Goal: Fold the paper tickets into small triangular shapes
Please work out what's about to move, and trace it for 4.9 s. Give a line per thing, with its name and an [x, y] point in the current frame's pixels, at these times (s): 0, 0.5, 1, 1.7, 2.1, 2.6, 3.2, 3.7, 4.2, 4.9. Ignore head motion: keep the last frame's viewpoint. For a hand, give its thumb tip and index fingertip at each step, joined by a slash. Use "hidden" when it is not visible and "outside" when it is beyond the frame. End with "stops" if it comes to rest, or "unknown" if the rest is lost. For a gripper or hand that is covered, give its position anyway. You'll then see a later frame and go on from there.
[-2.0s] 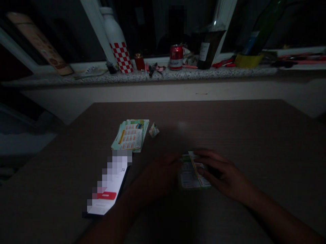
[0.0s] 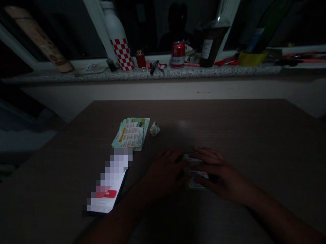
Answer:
left hand: [190, 177]/[192, 165] [182, 171]/[187, 159] [182, 172]/[189, 160] [183, 171]/[189, 161] [183, 172]/[189, 161] [183, 172]/[190, 161] [183, 172]/[189, 160] [181, 172]/[185, 158] [182, 170]/[180, 157] [182, 170]/[180, 157]

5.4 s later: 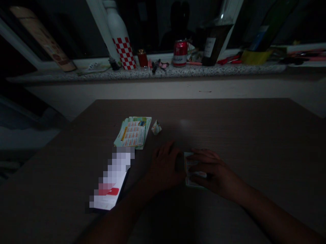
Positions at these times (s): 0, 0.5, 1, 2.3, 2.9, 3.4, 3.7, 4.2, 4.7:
left hand: [183, 172]/[181, 156] [185, 176]/[182, 157] [184, 175]/[182, 157] [189, 174]/[194, 171] [189, 174]/[196, 172] [193, 178]/[206, 171] stops
right hand: [193, 178]/[189, 174] [193, 177]/[189, 173] [193, 178]/[190, 174] [204, 171]/[200, 173] [213, 166]/[213, 172] [208, 166]/[209, 170] [209, 163]/[209, 167] [207, 152]/[208, 156] [207, 160]/[207, 163]

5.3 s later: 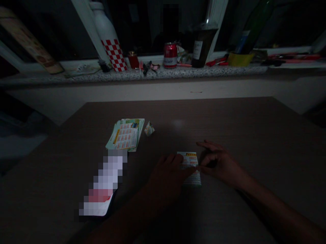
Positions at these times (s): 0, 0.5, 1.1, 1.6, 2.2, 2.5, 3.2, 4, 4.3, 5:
printed paper ticket: [189, 168] [189, 169] [189, 168] [190, 166] [196, 161] [192, 158] [194, 164] [196, 166] [192, 164] [195, 169]
left hand: [183, 176]/[196, 168] [182, 176]/[195, 169] [184, 177]/[196, 170] [183, 172]/[190, 161] [180, 161]/[178, 161] [187, 163]/[184, 155] [193, 167]/[193, 168] [194, 170]/[196, 171] [188, 168]/[191, 169] [193, 171]/[193, 172]
right hand: [198, 168]/[201, 169] [201, 181]/[206, 175] [197, 176]/[194, 152] [199, 170]/[193, 149] [204, 161]/[201, 160] [205, 165]/[200, 163] [200, 171]/[195, 168] [204, 169]/[204, 171] [211, 165]/[211, 165] [201, 176]/[200, 177]

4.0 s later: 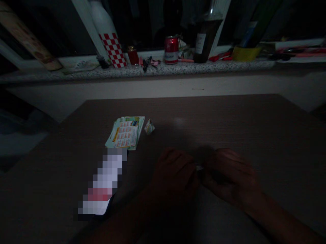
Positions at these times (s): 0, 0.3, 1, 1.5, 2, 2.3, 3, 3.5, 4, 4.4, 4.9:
printed paper ticket: [198, 167] [193, 165] [196, 170] [195, 165] [193, 159] [199, 153] [193, 164] [194, 187] [195, 191] [197, 180] [201, 177]
left hand: [195, 171]/[197, 172] [189, 168]/[191, 170] [194, 172]/[194, 174] [187, 165]/[189, 168] [173, 157]/[174, 157] [169, 154]/[169, 151] [175, 154]/[179, 154] [182, 162]/[181, 168] [186, 165]/[184, 171] [191, 173]/[191, 179] [199, 189]/[198, 174]
right hand: [206, 170]/[206, 172] [213, 166]/[213, 166] [202, 178]/[201, 178] [205, 177]/[204, 178] [213, 171]/[210, 173] [218, 166]/[217, 168] [214, 168]/[211, 169] [212, 181]/[201, 174] [208, 194]/[201, 187] [205, 190]/[207, 189] [205, 184]/[209, 181]

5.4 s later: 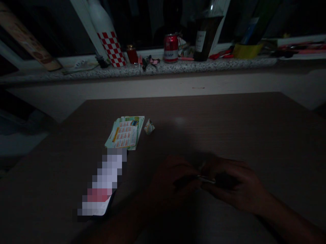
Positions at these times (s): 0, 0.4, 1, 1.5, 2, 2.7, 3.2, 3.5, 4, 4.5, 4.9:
printed paper ticket: [204, 178] [202, 180] [200, 176] [199, 175] [197, 175] [197, 175] [196, 174] [195, 174] stops
left hand: [201, 184]/[201, 178] [196, 180]/[199, 177] [194, 175]/[197, 174] [193, 174]/[198, 172] [189, 173]/[193, 171] [189, 173]/[194, 171] [189, 171]/[193, 170] [188, 169]/[191, 170] stops
right hand: [205, 184]/[209, 182] [203, 181]/[204, 172] [205, 178]/[202, 173] [206, 177]/[203, 177] [206, 176]/[203, 172] [206, 175]/[203, 171] [207, 174]/[205, 176] [205, 174]/[201, 171] [207, 173]/[203, 174] [206, 174]/[202, 175] [204, 175]/[199, 173]

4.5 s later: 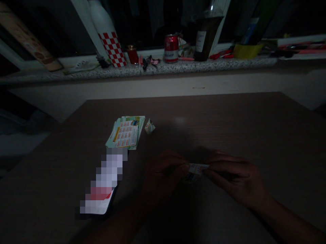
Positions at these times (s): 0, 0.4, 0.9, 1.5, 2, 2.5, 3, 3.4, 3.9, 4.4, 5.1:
left hand: [188, 167]/[191, 169] [187, 166]/[189, 169] [188, 167]/[191, 168] [187, 166]/[190, 168] [186, 166]/[189, 168] [184, 165]/[188, 167] stops

